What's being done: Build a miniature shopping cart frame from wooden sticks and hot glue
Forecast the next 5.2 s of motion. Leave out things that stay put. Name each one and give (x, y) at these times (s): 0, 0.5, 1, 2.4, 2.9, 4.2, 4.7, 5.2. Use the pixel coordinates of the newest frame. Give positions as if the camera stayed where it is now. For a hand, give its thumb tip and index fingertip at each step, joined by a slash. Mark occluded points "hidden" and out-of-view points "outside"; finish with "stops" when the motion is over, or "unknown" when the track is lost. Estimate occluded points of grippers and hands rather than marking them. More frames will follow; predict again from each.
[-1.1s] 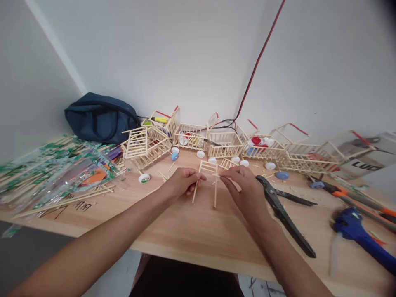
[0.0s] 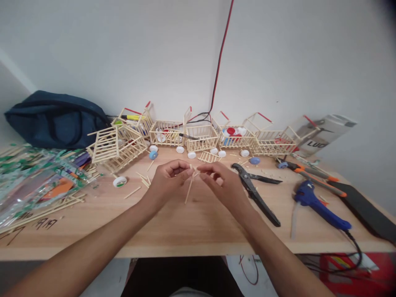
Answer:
short wooden stick: (194, 169) (187, 165) (188, 167) (185, 164) stops
blue hot glue gun: (311, 197) (313, 199) (314, 182) (223, 175) (224, 175) hidden (226, 175) (226, 174)
left hand: (194, 170)/(191, 172) (190, 165)/(187, 171) (189, 169)/(188, 169) (183, 166)/(187, 166) stops
right hand: (204, 173)/(201, 170) (316, 204)/(321, 198) (289, 192)/(284, 189) (220, 188)/(220, 198) (220, 188)/(222, 199) unknown

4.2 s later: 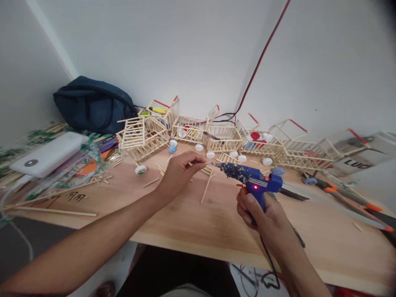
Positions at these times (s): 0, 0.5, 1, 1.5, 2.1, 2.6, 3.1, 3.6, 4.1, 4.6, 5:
short wooden stick: (207, 163) (208, 162) (208, 163) (208, 163) (208, 163) (209, 164) (209, 164) (198, 154) (204, 161) (210, 166) (206, 161)
blue hot glue gun: hidden (256, 180) (257, 180) (257, 182) (257, 181) (259, 180) (280, 182) (322, 199) (334, 223) stops
left hand: (206, 163)/(209, 164) (206, 164)/(209, 165) (206, 164)/(208, 165) (206, 163)/(207, 165) (207, 164)/(208, 165) (207, 164)/(209, 167) (208, 164)/(209, 167) (199, 155)/(198, 154) (207, 164)/(204, 162) (213, 170)/(209, 169) (209, 166)/(206, 165)

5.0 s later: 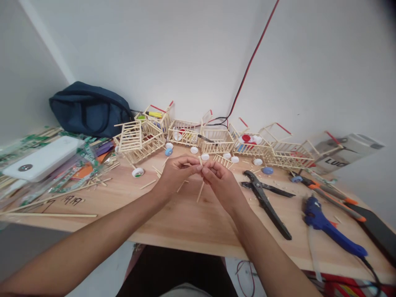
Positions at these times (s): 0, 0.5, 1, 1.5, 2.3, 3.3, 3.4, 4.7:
ladder-shaped wooden stick frame: (196, 179) (196, 179) (201, 176) (207, 165) stops
short wooden stick: (201, 163) (213, 159) (207, 167) (207, 167) (204, 168) stops
left hand: (203, 167)/(200, 166) (194, 172)/(188, 172) (193, 174)/(191, 176) (201, 168)/(196, 172) (202, 171)/(196, 174) stops
right hand: (203, 169)/(204, 171) (214, 165)/(214, 164) (212, 169)/(211, 170) (214, 168)/(213, 168) (213, 168)/(211, 169) stops

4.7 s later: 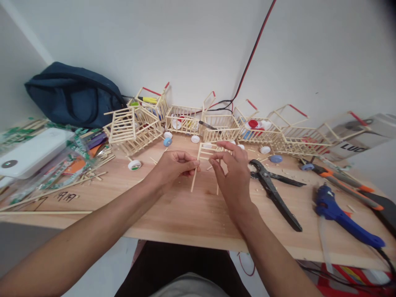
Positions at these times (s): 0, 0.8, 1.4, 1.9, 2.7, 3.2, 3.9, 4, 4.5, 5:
ladder-shaped wooden stick frame: (208, 157) (199, 148) (199, 148) (200, 150) (201, 150) (201, 150) (201, 151) (201, 151) (201, 150) (200, 147)
short wooden stick: (206, 159) (198, 149) (199, 149) (199, 151) (200, 151) (200, 152) (200, 152) (200, 152) (200, 150) (199, 148)
left hand: (205, 163)/(197, 166) (195, 153)/(189, 157) (197, 153)/(188, 151) (196, 155)/(191, 159) (198, 157)/(191, 160) (196, 157)/(192, 160) (197, 157)/(191, 160) (197, 157)/(191, 160) (198, 155)/(191, 159) (197, 152)/(188, 155)
right hand: (214, 158)/(212, 160) (205, 148)/(203, 150) (205, 149)/(203, 150) (206, 150)/(203, 151) (206, 150)/(203, 152) (206, 150)/(203, 152) (206, 151)/(203, 152) (206, 150)/(203, 152) (204, 150)/(201, 149) (224, 137)/(207, 146)

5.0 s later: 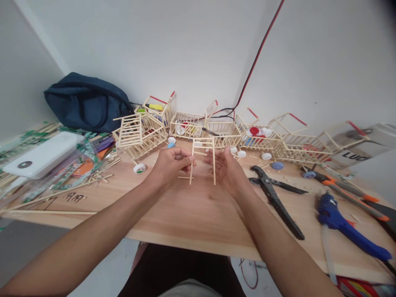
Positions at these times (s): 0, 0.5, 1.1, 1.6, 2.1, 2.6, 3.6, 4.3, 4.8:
left hand: (201, 158)/(192, 160) (203, 160)/(195, 161) (203, 162)/(196, 163) (204, 160)/(196, 162) (204, 160)/(197, 163) (204, 160)/(197, 163) (206, 163)/(200, 166) stops
right hand: (227, 144)/(210, 152) (208, 157)/(207, 154) (209, 155)/(213, 146) (210, 154)/(213, 148) (208, 154)/(209, 153) (209, 154)/(208, 153) (212, 151)/(211, 155) stops

